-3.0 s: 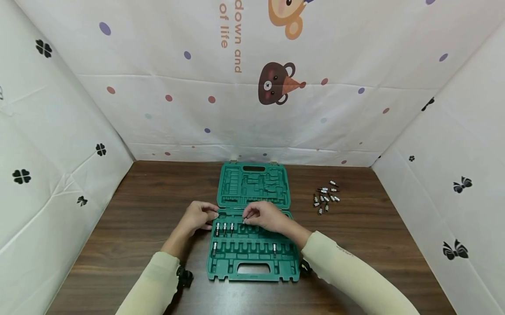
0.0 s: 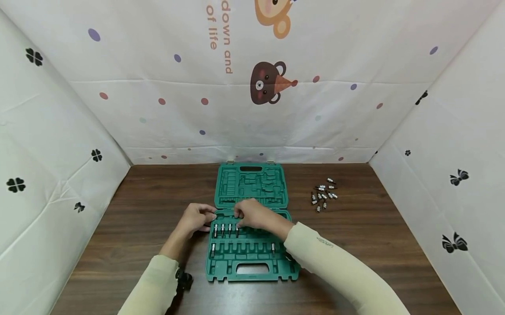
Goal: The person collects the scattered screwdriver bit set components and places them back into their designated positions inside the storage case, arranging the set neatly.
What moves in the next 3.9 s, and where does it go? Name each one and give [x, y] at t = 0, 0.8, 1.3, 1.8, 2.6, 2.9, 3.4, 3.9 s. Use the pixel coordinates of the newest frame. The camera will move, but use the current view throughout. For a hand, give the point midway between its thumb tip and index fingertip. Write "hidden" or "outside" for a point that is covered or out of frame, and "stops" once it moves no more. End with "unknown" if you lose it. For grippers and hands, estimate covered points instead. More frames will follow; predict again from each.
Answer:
right hand: [236, 225] [254, 211] [274, 201] [303, 193] [332, 178] [335, 177] [336, 178] [333, 182]

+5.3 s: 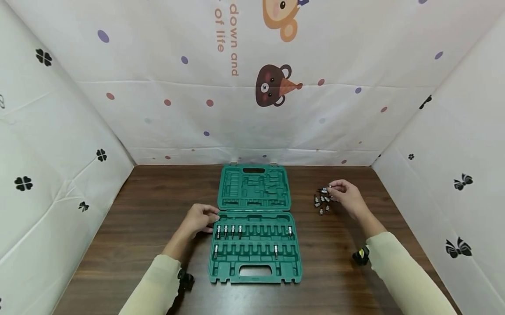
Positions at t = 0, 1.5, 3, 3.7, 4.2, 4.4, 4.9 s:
silver and black bit socket: [329, 189] [282, 209] [249, 225] [247, 230] stops
right hand: [332, 188] [284, 210] [249, 230] stops

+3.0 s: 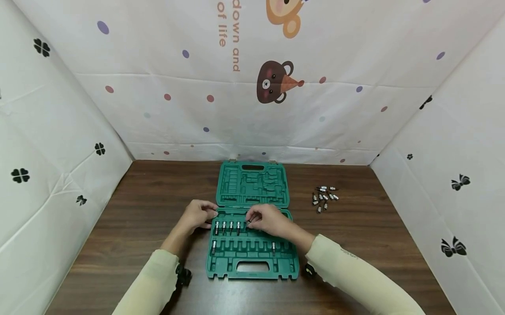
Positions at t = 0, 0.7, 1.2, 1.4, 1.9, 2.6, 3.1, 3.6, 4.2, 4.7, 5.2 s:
right hand: [248, 227] [244, 227] [244, 224] [244, 224] [245, 224] [244, 222] [256, 212] [276, 203] [310, 194] [331, 188] [341, 183]

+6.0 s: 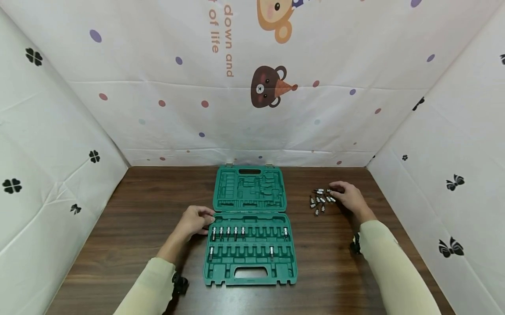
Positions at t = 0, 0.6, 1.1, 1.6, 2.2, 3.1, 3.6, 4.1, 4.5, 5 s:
silver and black bit socket: [330, 191] [329, 191] [333, 190] [334, 191] [327, 193] [298, 205] [279, 210] [263, 217] [255, 224] [250, 231]
right hand: [334, 190] [331, 192] [336, 192] [337, 191] [331, 195] [302, 205] [281, 209] [264, 218] [255, 226] [251, 232]

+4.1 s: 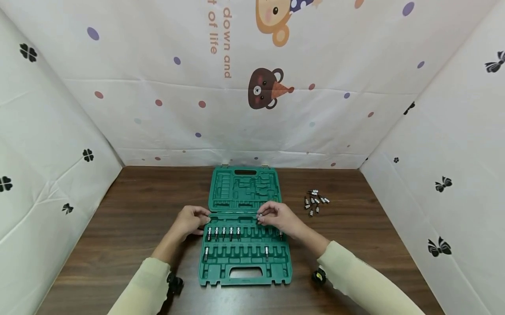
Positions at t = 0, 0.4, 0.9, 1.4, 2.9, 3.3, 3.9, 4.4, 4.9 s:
silver and black bit socket: [259, 217] [251, 224] [246, 230] stops
right hand: [260, 218] [251, 226] [247, 232] [244, 232] [245, 230] [245, 229] [243, 229] [252, 224] [273, 208]

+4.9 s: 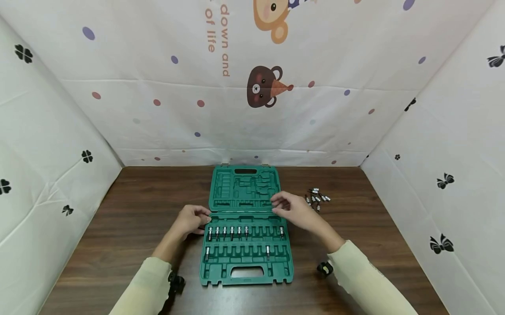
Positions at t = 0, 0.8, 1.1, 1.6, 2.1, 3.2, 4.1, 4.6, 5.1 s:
silver and black bit socket: [327, 198] [327, 198] [327, 198] [327, 198] [328, 198] [329, 198] [327, 193] [316, 195] [298, 202]
right hand: [273, 207] [319, 189] [330, 190] [333, 194] [331, 197] [333, 198] [331, 193] [318, 196] [302, 201]

